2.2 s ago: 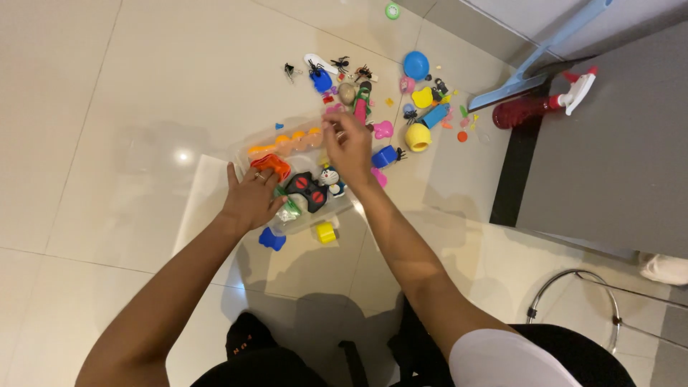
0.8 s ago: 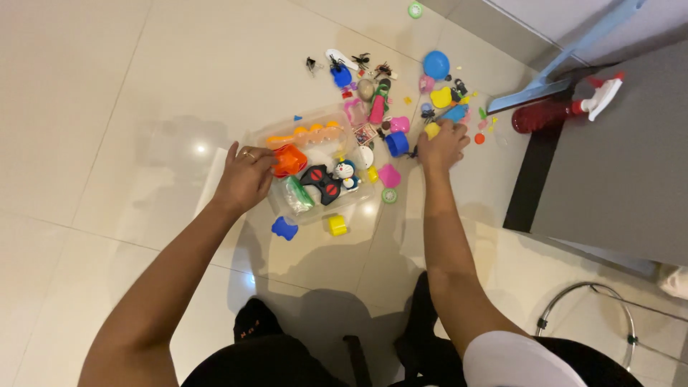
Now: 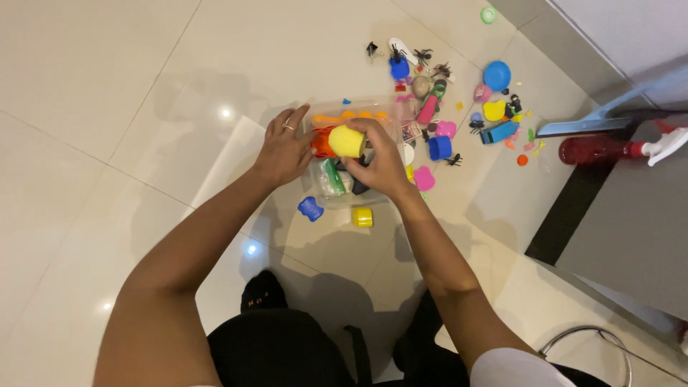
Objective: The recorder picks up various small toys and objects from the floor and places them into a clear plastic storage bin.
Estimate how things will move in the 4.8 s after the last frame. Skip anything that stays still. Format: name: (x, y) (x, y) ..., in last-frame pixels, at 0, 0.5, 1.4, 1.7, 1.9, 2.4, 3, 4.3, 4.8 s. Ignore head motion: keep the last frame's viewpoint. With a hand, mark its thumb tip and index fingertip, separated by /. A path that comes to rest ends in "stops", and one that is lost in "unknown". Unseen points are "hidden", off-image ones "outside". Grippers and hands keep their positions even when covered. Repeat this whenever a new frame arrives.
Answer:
round yellow toy cup: (346, 141) (324, 141) (322, 140) (349, 137) stops
dark blue plastic mold: (311, 209) (311, 209) (311, 209) (311, 209) (311, 209) (323, 201) (304, 212) (358, 162) (383, 161)
small yellow plastic mold: (362, 217) (362, 217) (362, 217) (362, 217) (362, 217) (362, 217) (373, 204) (382, 143) (382, 143)
red-orange plastic mold: (323, 142) (353, 140) stops
left hand: (311, 154)/(316, 136) (310, 154)/(316, 132) (309, 152)/(305, 117) (291, 148)/(289, 141) (308, 191)/(310, 168) (312, 204)/(322, 188) (299, 221)/(297, 210) (340, 172)/(337, 151) (328, 167)/(328, 150)
right hand: (345, 158)/(351, 125) (326, 156)/(327, 130) (324, 157)/(323, 125) (415, 95)/(418, 85) (457, 86)/(458, 81) (434, 97)/(431, 92) (383, 242)/(367, 221) (343, 170)/(339, 144) (420, 119)/(425, 106)

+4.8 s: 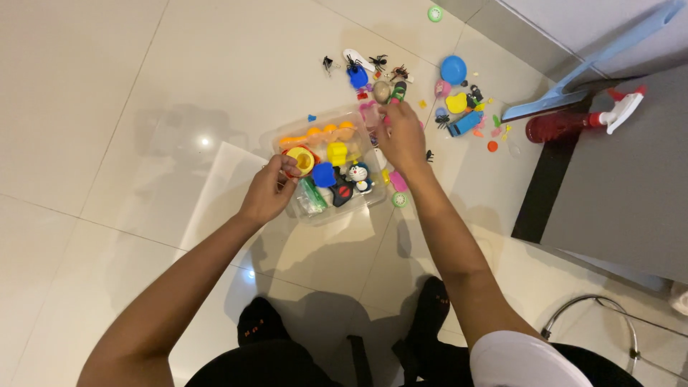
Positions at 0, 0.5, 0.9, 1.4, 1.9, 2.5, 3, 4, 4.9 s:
small yellow plastic mold: (338, 154) (338, 154) (338, 154) (330, 146) (335, 141) (347, 122) stops
dark blue plastic mold: (408, 137) (411, 134) (381, 140) (351, 140) (352, 142) (364, 123) stops
pink plastic mold: (369, 113) (369, 113) (369, 113) (369, 113) (369, 113) (379, 104) (390, 101) (365, 136) (375, 136)
left hand: (295, 180)/(292, 164) (304, 189)/(309, 173) (346, 188)/(360, 163) (327, 187)/(341, 165) (328, 189)/(343, 164) (328, 195)/(340, 173) (351, 168)/(363, 153) (335, 167)/(347, 153) (332, 168)/(339, 153)
right hand: (378, 122)/(381, 108) (409, 137)/(413, 125) (377, 141)/(389, 127) (346, 148)/(360, 141) (347, 152)/(344, 140) (387, 119)/(382, 110) (384, 119)/(392, 112) (368, 148)/(362, 136) (366, 150)/(367, 147)

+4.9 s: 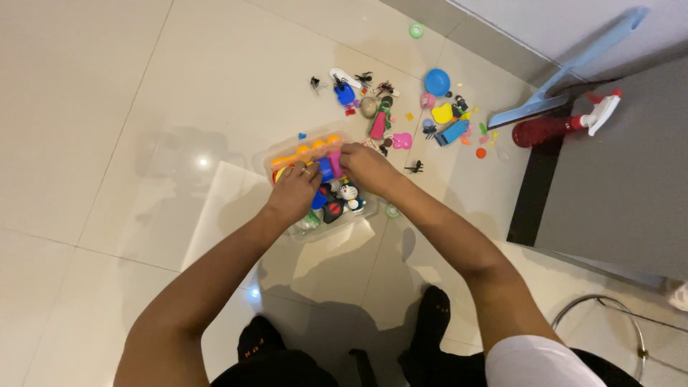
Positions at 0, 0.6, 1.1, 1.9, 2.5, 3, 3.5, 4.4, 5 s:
pink plastic mold: (335, 162) (362, 119) stops
light blue toy bus: (451, 132) (459, 135) (451, 126) (393, 140) (385, 138) (340, 164) (311, 171) (315, 165) (315, 165)
pink toy with green lanyard: (378, 123) (378, 123) (378, 123) (378, 123) (378, 123) (378, 123) (378, 123) (378, 123) (397, 103)
left hand: (312, 190)/(317, 174) (307, 185)/(318, 177) (292, 192)/(302, 174) (305, 206)/(308, 197) (295, 181)/(309, 177) (295, 191)/(314, 177) (295, 184)/(308, 159) (294, 191)/(309, 161) (287, 189)/(301, 160)
right hand: (343, 170)/(344, 168) (473, 131)/(465, 118) (455, 142)/(461, 120) (400, 150)/(398, 146) (395, 152)/(394, 138) (354, 175)/(353, 159) (328, 178)/(334, 165) (377, 149)/(378, 142) (415, 128)/(397, 108)

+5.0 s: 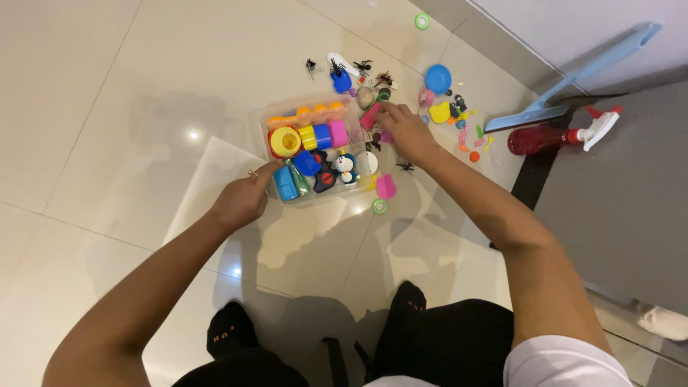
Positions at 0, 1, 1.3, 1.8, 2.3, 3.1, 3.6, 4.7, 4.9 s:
pink toy with green lanyard: (372, 115) (385, 117) (351, 154) (327, 183) (332, 165) (326, 162) (327, 152) (291, 129) (272, 113)
left hand: (258, 192)/(275, 162) (281, 179)/(290, 153) (334, 178)/(330, 142) (330, 184)/(326, 178) (334, 178)/(336, 152) (327, 172)/(325, 163) (331, 165)/(333, 148) (288, 137)/(281, 125) (271, 122)/(261, 114)
right hand: (394, 137)/(377, 116) (384, 130)/(385, 117) (360, 163)/(343, 151) (342, 198)/(329, 174) (346, 173)/(339, 157) (352, 156)/(352, 158) (377, 119)/(375, 119) (464, 82)/(466, 83) (475, 80)/(478, 80)

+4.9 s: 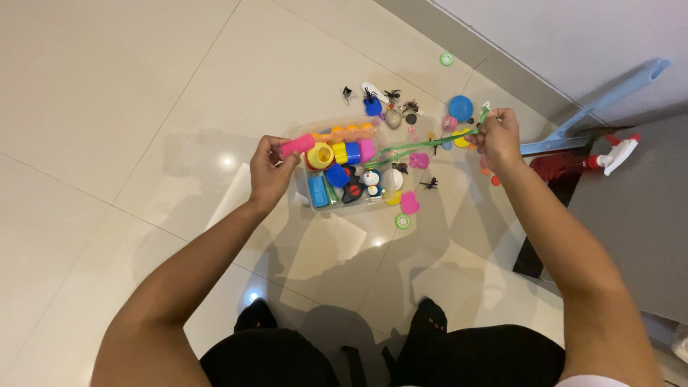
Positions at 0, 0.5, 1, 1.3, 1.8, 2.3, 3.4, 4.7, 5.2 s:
pink toy with green lanyard: (298, 145) (334, 168) (360, 190) (357, 198) (361, 170) (351, 203) (367, 195) (352, 212) (352, 212)
left hand: (297, 153)/(289, 147) (330, 178)/(323, 163) (381, 198)/(372, 153) (363, 172)/(367, 174) (334, 131)/(357, 134) (346, 128)/(352, 134) (364, 183)/(360, 163) (280, 215)/(262, 178) (279, 215)/(261, 178)
right hand: (487, 114)/(490, 114) (441, 124)/(433, 115) (394, 167)/(383, 158) (427, 129)/(419, 121) (407, 148)/(400, 144) (356, 213)/(343, 189) (381, 193)/(374, 170) (374, 158)/(369, 144) (358, 196)/(352, 186)

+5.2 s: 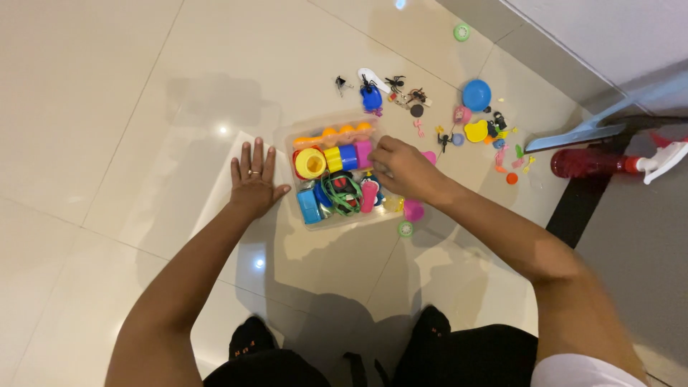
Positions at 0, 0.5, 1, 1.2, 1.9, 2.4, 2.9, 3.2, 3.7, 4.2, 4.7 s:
round blue toy plate: (476, 95) (476, 95) (483, 84) (481, 79) (347, 153) (347, 164) stops
small light pink toy: (462, 114) (462, 114) (462, 114) (462, 114) (462, 114) (462, 114) (444, 105) (435, 101) (387, 129) hidden hidden
left hand: (289, 188)/(270, 148) (288, 184)/(271, 145) (290, 185)/(271, 145) (291, 185)/(272, 145) (293, 180)/(277, 140) (291, 183)/(275, 144) (295, 185)/(278, 146) (295, 183)/(277, 144) (289, 180)/(282, 144) (295, 163)/(291, 136) (312, 174)/(312, 146)
right hand: (377, 173)/(370, 162) (385, 157)/(381, 146) (458, 105)/(462, 94) (461, 102)/(466, 96) (352, 160)/(355, 148) (387, 115)/(389, 108) (460, 107)/(459, 99) (432, 103)/(440, 88) (382, 130)/(390, 118) (379, 140)/(384, 127) (381, 142)/(382, 131)

